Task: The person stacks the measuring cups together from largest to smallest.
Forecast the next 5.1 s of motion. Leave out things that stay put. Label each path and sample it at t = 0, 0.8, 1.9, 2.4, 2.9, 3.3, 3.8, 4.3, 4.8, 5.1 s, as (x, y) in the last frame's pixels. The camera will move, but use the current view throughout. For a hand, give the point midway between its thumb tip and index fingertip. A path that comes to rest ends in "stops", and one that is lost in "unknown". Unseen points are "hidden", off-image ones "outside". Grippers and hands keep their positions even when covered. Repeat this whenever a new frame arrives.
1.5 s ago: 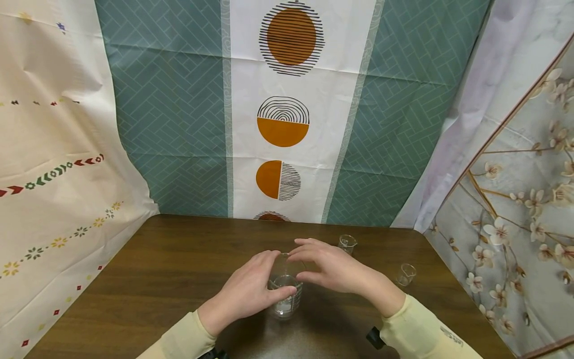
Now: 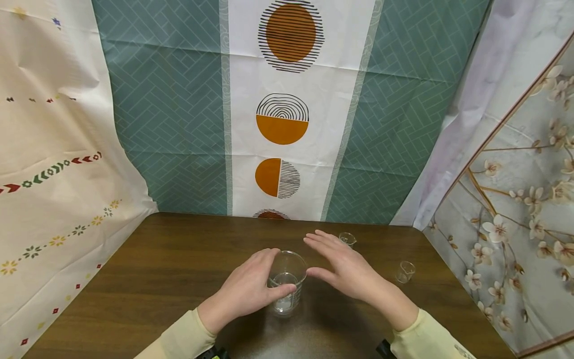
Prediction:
right hand: (303, 257) (315, 250) (327, 245) (330, 243) (334, 241) stops

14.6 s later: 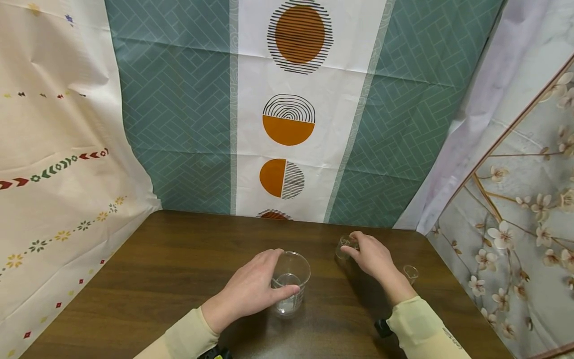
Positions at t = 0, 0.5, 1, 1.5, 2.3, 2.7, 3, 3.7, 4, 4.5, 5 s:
small clear glass measuring cup: (346, 249) (345, 250) (345, 250) (344, 250) (340, 248) (337, 248) (335, 247) (331, 246) (330, 246) (326, 246) (324, 245)
right hand: (345, 243) (343, 245) (343, 246) (341, 246) (336, 244) (333, 244) (331, 243) (328, 240) (325, 240) (322, 240) (320, 240)

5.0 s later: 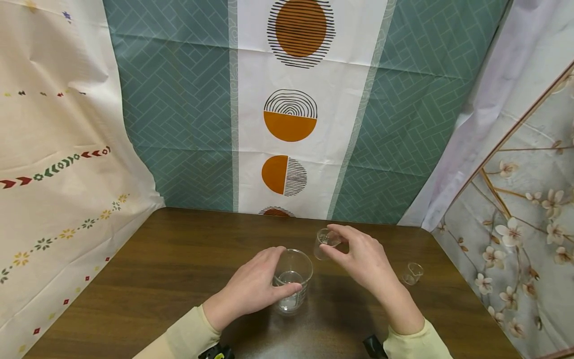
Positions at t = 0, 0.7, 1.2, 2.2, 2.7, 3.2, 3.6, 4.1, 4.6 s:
small clear glass measuring cup: (326, 243) (322, 246) (316, 249) (306, 253) (300, 257) (298, 261) (296, 263) (293, 266) (291, 269)
right hand: (322, 238) (317, 241) (309, 245) (300, 251) (294, 254) (291, 258) (290, 260) (287, 264) (286, 266)

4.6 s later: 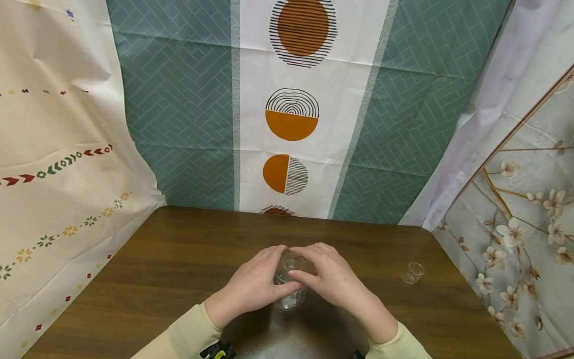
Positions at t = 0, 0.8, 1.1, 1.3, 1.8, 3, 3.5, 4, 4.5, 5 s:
small clear glass measuring cup: (292, 267) (292, 268) (292, 269) (292, 269) (291, 271) (291, 274) (291, 276) (290, 279) stops
right hand: (287, 265) (288, 265) (287, 265) (287, 265) (287, 268) (286, 270) (286, 274) stops

